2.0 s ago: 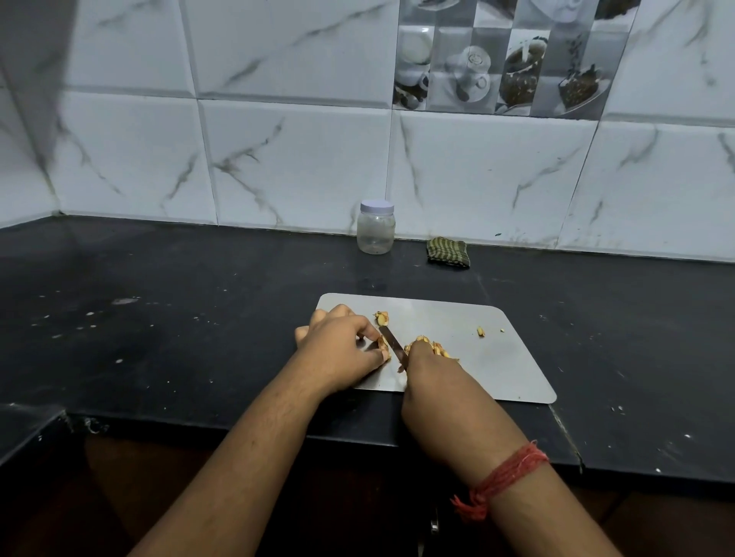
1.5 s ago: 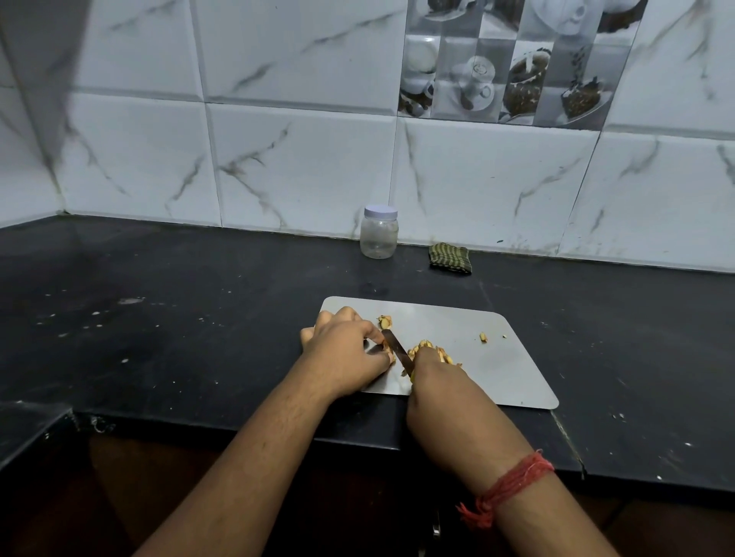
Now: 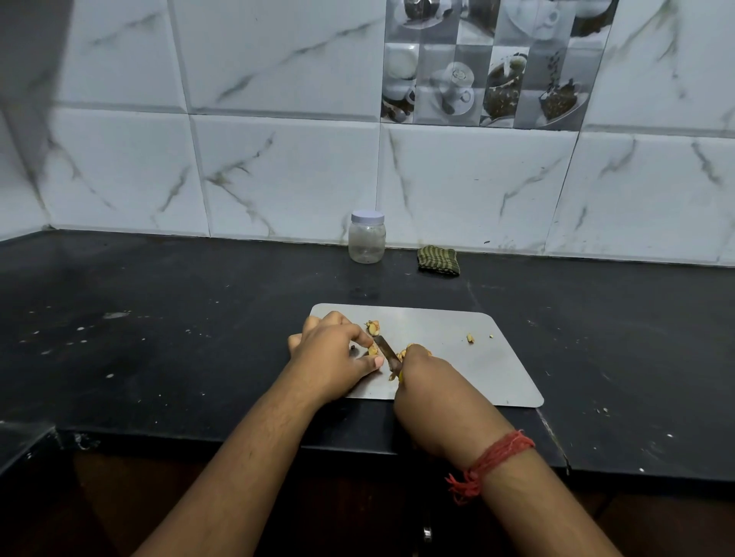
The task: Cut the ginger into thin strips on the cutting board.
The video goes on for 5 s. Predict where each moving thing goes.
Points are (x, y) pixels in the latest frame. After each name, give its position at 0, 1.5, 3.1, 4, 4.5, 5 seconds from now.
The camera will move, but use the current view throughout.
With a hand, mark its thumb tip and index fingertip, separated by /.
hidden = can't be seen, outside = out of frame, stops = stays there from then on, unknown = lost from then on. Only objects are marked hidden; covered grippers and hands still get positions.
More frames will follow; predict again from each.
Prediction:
yellow-handled knife: (396, 364) (396, 371) (420, 361) (402, 364) (392, 365) (403, 377)
right hand: (412, 380)/(405, 373) (415, 412)/(420, 416) (421, 377)/(427, 385) unknown

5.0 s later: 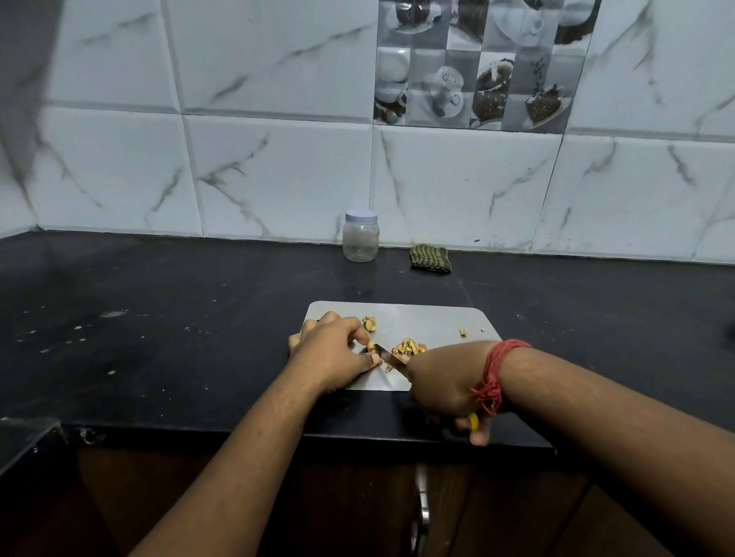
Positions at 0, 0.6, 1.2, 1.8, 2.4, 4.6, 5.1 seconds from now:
yellow-handled knife: (401, 366) (417, 375) (434, 302) (439, 301) (437, 328) (404, 359) (397, 358)
left hand: (381, 348)/(367, 344) (381, 349)/(372, 341) (363, 341)/(359, 329) (361, 337)/(369, 340) (377, 341)/(379, 331) (375, 340)/(374, 330) (379, 341)/(373, 335)
right hand: (434, 396)/(432, 410) (464, 403)/(459, 416) (429, 315)/(436, 324) (432, 316)/(437, 328) (436, 341)/(434, 338) (419, 373)/(421, 392) (418, 389)/(418, 399)

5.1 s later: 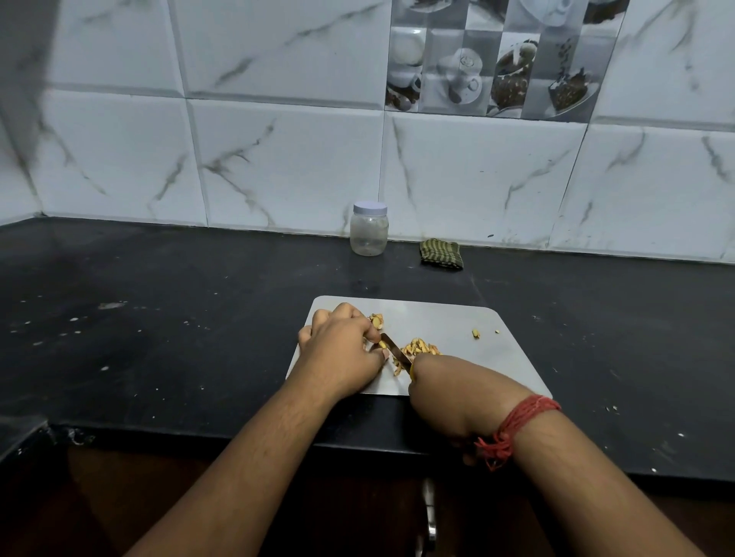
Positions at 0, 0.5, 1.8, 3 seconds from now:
yellow-handled knife: (405, 363) (406, 365) (409, 373) (501, 294)
left hand: (386, 342)/(380, 335) (381, 344)/(379, 341) (372, 331)/(382, 327) (366, 326)/(375, 317)
right hand: (428, 397)/(428, 407) (446, 394)/(440, 414) (429, 411)/(436, 427) (489, 307)/(481, 319)

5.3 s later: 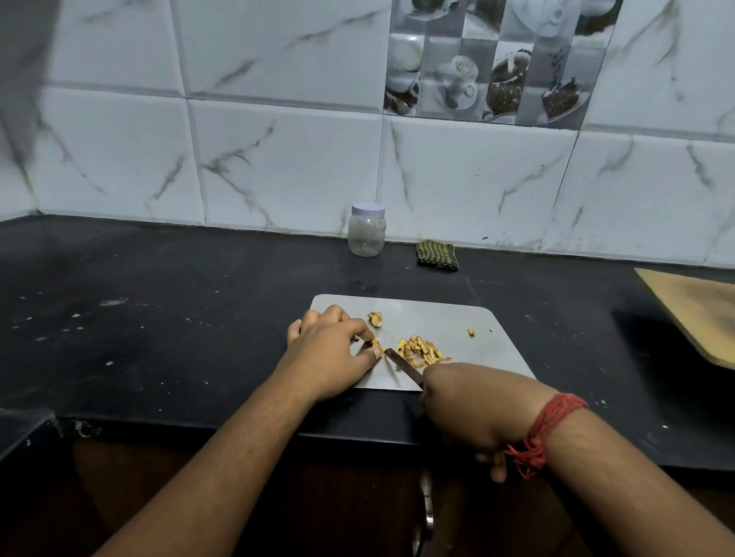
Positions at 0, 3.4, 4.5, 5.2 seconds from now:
yellow-handled knife: (416, 376) (418, 376) (409, 363) (491, 297)
left hand: (382, 340)/(375, 334) (388, 347)/(378, 344) (383, 341)/(379, 329) (371, 320)/(374, 305)
right hand: (424, 393)/(427, 399) (425, 401)/(436, 409) (426, 379)/(423, 390) (480, 302)/(484, 322)

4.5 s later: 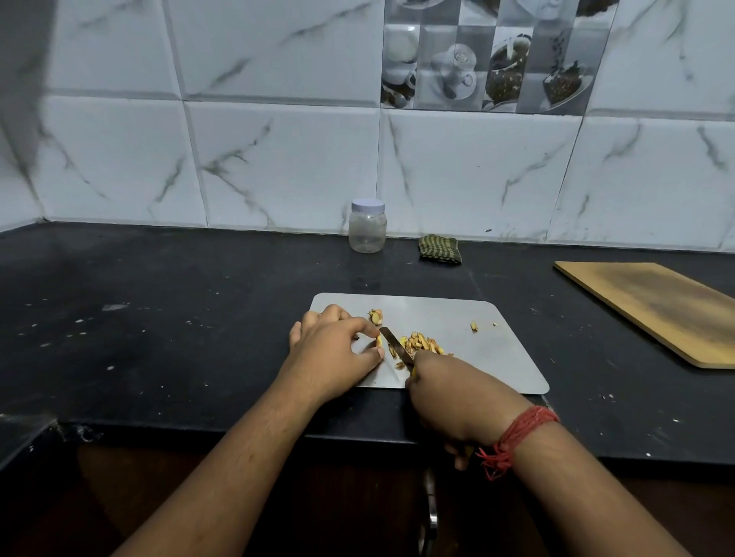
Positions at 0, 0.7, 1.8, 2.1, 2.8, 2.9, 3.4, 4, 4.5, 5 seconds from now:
yellow-handled knife: (408, 361) (491, 291) (471, 301) (465, 304) (385, 343) (387, 340) (386, 357) (373, 350) (375, 352) (370, 347)
ginger chunk: (376, 316) (377, 317) (352, 339) (357, 341) stops
left hand: (383, 339)/(379, 327) (371, 318)/(374, 302) (357, 334)/(359, 328) (365, 341)/(363, 333) (365, 339)/(360, 338) stops
right hand: (426, 377)/(423, 388) (480, 297)/(485, 317) (463, 316)/(460, 324) (460, 323)/(453, 312) (402, 350)/(402, 356) (405, 350)/(402, 352) (405, 366)/(397, 371) (381, 375)/(383, 375) (397, 377)/(399, 392) (402, 413)/(392, 392)

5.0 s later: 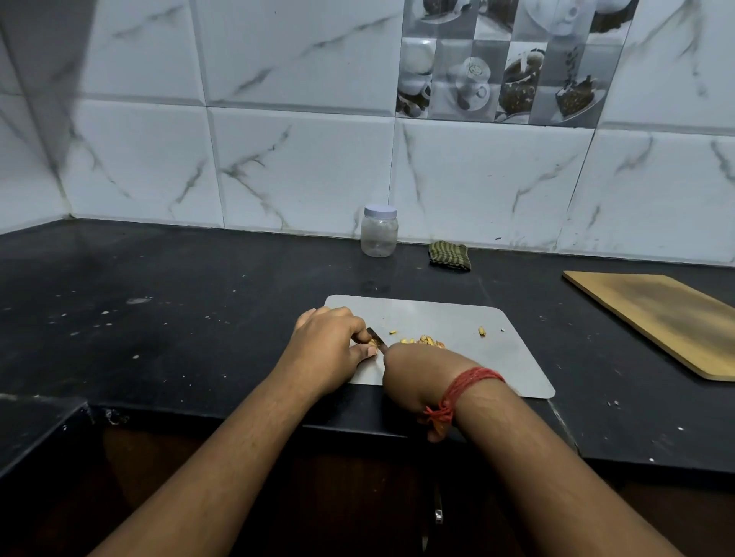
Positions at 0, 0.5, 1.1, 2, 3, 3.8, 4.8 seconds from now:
yellow-handled knife: (381, 346) (378, 345) (382, 350) (413, 360) (454, 338) (450, 343) (409, 362)
left hand: (375, 340)/(368, 340) (374, 338)/(366, 342) (377, 341)/(366, 347) (380, 340)/(369, 339) (411, 302)/(416, 304) (386, 332)/(378, 331) (385, 340)/(381, 342)
right hand: (411, 410)/(401, 390) (412, 417)/(418, 407) (415, 412)/(423, 401) (441, 387)/(430, 383) (444, 355)/(457, 375) (440, 357)/(453, 379) (420, 390)/(422, 394)

